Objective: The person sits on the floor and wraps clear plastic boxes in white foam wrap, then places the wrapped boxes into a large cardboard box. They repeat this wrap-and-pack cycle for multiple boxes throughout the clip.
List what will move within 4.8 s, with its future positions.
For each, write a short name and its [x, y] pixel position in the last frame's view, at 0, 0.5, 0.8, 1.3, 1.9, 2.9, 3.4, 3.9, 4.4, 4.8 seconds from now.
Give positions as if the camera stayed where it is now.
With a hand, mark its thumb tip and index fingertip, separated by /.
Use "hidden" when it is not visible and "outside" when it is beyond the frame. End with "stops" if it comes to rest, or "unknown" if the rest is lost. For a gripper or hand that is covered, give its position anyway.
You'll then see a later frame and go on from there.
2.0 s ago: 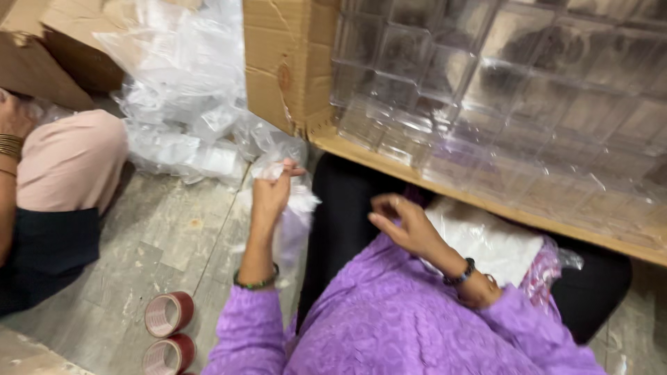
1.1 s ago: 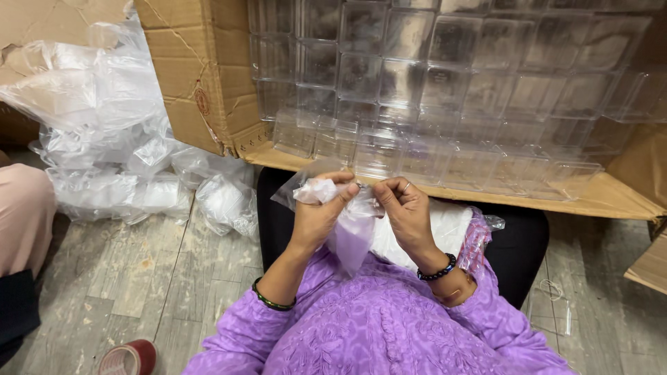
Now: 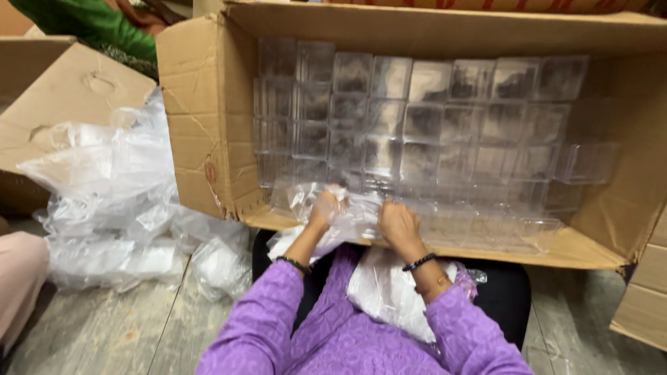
bunch of thin plastic bags: [307, 234] [308, 246] [255, 319] [269, 363] [193, 295] [338, 283] [322, 315] [360, 236] [292, 283] [249, 326]
thin clear plastic bag: [349, 211] [345, 216] [276, 279] [320, 317] [165, 244] hidden hidden hidden hidden hidden
clear plastic box: [360, 217] [358, 208] [289, 266] [312, 302] [164, 245] hidden hidden hidden hidden hidden
thin clear plastic bag: hidden hidden hidden hidden hidden hidden [370, 282] [385, 210] [308, 237] [279, 283]
clear plastic box: hidden hidden hidden hidden hidden [370, 213] [370, 213] [391, 219] [323, 237] [282, 278]
left hand: [348, 199]/[347, 198] [337, 208]/[342, 206] [261, 268]/[266, 262] [302, 317]/[316, 314] [162, 239]/[167, 254] [358, 250]/[354, 250] [347, 263]/[352, 275] [374, 196]/[376, 191] [285, 230]/[291, 226] [261, 268]/[271, 275]
right hand: [383, 205]/[388, 209] [385, 197]/[382, 203] [317, 254]/[314, 253] [298, 279]/[297, 284] [328, 274]/[326, 259] [377, 251]/[374, 256] [407, 254]/[401, 257] [418, 214]/[421, 210] [356, 237]/[357, 232] [303, 265]/[304, 266]

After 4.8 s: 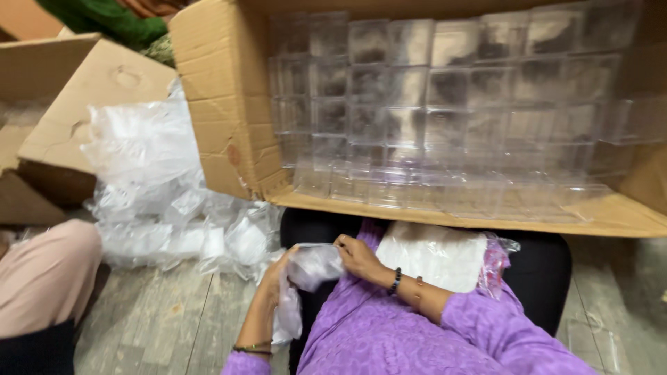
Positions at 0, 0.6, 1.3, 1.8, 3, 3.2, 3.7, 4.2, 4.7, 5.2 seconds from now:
bunch of thin plastic bags: [287, 307] [237, 296] [335, 233] [376, 240] [370, 273] [393, 238] [417, 234] [314, 287] [284, 304] [278, 318]
thin clear plastic bag: [313, 266] [239, 241] hidden hidden hidden hidden hidden hidden hidden hidden
clear plastic box: [316, 260] [237, 241] hidden hidden hidden hidden hidden hidden hidden hidden
thin clear plastic bag: hidden hidden hidden hidden [424, 256] [447, 223] [446, 194] [314, 248] [301, 265] [276, 242]
clear plastic box: hidden hidden hidden [476, 192] [476, 192] [476, 192] [466, 197] [336, 223] [311, 257] [274, 241]
left hand: [294, 252]/[304, 259] [214, 232]/[237, 239] [308, 202]/[318, 191] [394, 224]/[383, 237] [385, 230]/[392, 234] [427, 206]/[431, 202] [442, 184]/[443, 198] [298, 225]/[309, 226] [285, 246]/[295, 257] [266, 260]/[273, 258]
right hand: [336, 248]/[336, 249] [358, 254]/[358, 244] [344, 243]/[342, 220] [407, 223]/[404, 221] [468, 233]/[467, 236] [487, 213]/[490, 203] [497, 191]/[493, 197] [364, 226]/[364, 224] [329, 239]/[337, 244] [349, 244]/[349, 230]

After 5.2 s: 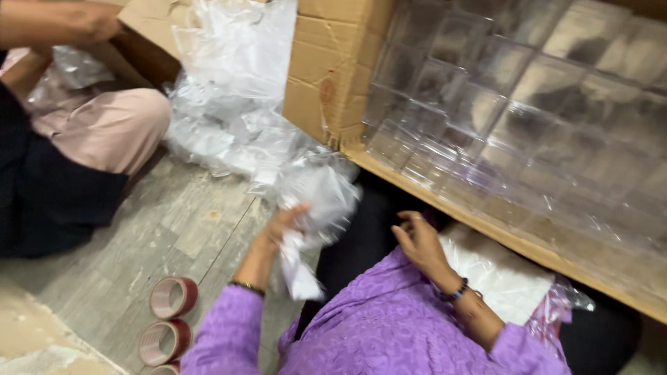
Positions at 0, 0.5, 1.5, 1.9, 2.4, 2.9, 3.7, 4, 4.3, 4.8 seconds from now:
bunch of thin plastic bags: [298, 266] [267, 183] [446, 256] [451, 273] [466, 286] [484, 261] [473, 315] [455, 310] [381, 289] [395, 282]
thin clear plastic bag: [321, 196] [265, 136] hidden hidden hidden hidden hidden hidden hidden hidden
clear plastic box: [323, 196] [266, 135] hidden hidden hidden hidden hidden hidden hidden hidden
thin clear plastic bag: hidden hidden hidden hidden hidden [587, 249] [571, 319] [548, 372] [454, 309] [258, 257]
clear plastic box: hidden hidden [592, 258] [592, 258] [592, 258] [592, 258] [572, 339] [549, 364] [455, 313] [256, 259]
left hand: [306, 208]/[312, 209] [270, 136]/[247, 153] [484, 240]/[481, 231] [485, 251]/[472, 255] [498, 266]/[486, 271] [554, 228]/[556, 232] [544, 299]/[540, 304] [538, 333]/[525, 339] [424, 298]/[422, 295] [276, 244]/[268, 234]
right hand: [395, 229]/[400, 216] [428, 240]/[436, 225] [502, 248]/[500, 243] [506, 258]/[501, 259] [521, 277]/[513, 281] [620, 280]/[628, 274] [602, 363]/[598, 359] [572, 339]/[563, 333] [554, 267]/[572, 267] [624, 265]/outside

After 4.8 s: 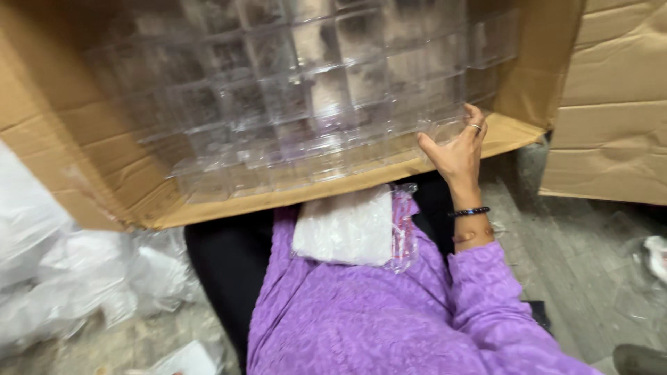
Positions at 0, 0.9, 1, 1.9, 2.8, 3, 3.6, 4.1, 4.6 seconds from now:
bunch of thin plastic bags: [295, 280] [286, 252] [287, 254] [303, 269] [295, 260] [291, 263] [300, 232] [308, 226] [313, 232]
thin clear plastic bag: [188, 359] [162, 328] stops
clear plastic box: [188, 361] [165, 323] stops
clear plastic box: [446, 132] [308, 207] [309, 211] [321, 220] [313, 218] [322, 228] [343, 153] [336, 160] [336, 160]
left hand: [198, 331]/[186, 329] [296, 236]/[293, 174] [293, 240]/[293, 173] [297, 205]/[325, 200] [315, 236]/[300, 189] [289, 242]/[305, 198] [288, 190]/[297, 196] [315, 198]/[315, 205] [320, 200]/[316, 211]
right hand: [424, 136]/[470, 106] [310, 248]/[315, 177] [315, 245]/[319, 178] [324, 242]/[331, 171] [331, 252]/[327, 193] [343, 244]/[330, 199] [340, 165]/[337, 132] [340, 201]/[336, 194] [340, 196]/[336, 202]

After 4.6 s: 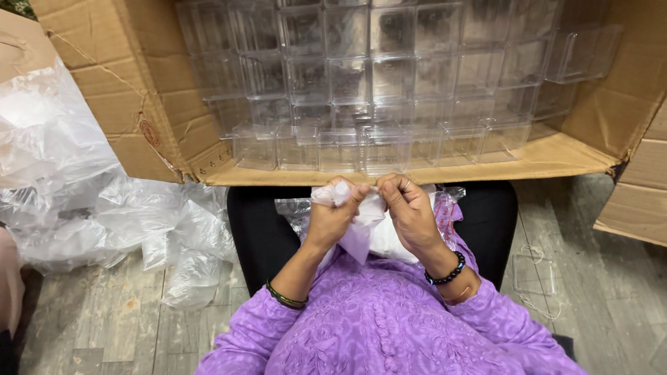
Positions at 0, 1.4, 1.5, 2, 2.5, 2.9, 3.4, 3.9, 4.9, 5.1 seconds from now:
bunch of thin plastic bags: [352, 219] [351, 182] [355, 181] [324, 228] [296, 268] [285, 297] [173, 273] [112, 238] [188, 63] [190, 63]
thin clear plastic bag: hidden [390, 129] [399, 119] [359, 159] [323, 220] [331, 257] [159, 223] hidden hidden hidden
clear plastic box: [388, 153] [387, 155] [388, 153] [352, 178] [316, 227] [321, 249] [156, 223] hidden hidden hidden
left hand: [366, 188]/[359, 198] [360, 128]/[362, 129] [362, 132]/[364, 139] [317, 167]/[329, 172] [281, 213]/[291, 212] [312, 256]/[325, 242] [120, 234]/[138, 232] [124, 191]/[118, 203] outside/[191, 1] outside
right hand: [387, 189]/[381, 194] [414, 130]/[414, 133] [412, 136]/[408, 143] [380, 160]/[374, 168] [326, 209]/[315, 207] [297, 186]/[295, 199] [314, 167]/[310, 163] [377, 141]/[376, 137] [386, 27]/outside [391, 23]/outside

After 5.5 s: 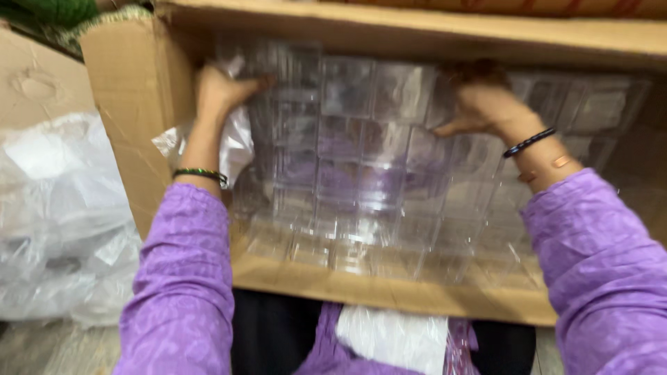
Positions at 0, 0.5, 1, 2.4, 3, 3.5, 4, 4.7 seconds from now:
bunch of thin plastic bags: [214, 144] [236, 268] [227, 287] [356, 110] [382, 120] [369, 310] [352, 362] outside
row of clear plastic boxes: [349, 89] [371, 241] [365, 260] [349, 261] stops
clear plastic box: hidden hidden hidden [504, 352] [483, 291] [433, 294] [422, 323] [418, 373]
clear plastic box: hidden hidden hidden [431, 85] [433, 85] [391, 280] [386, 336] [380, 363]
left hand: [270, 80]/[235, 62] [292, 227]/[241, 204] [287, 266]/[253, 240] [443, 105]/[440, 76] [464, 92]/[452, 86] [408, 292]/[389, 263] [381, 362]/[378, 284] outside/[384, 323]
right hand: [436, 134]/[441, 62] [466, 292]/[475, 233] [449, 293]/[454, 248] [536, 361]/[538, 328] [506, 303]/[520, 270] [436, 310]/[458, 258] [418, 368]/[448, 318] outside/[417, 350]

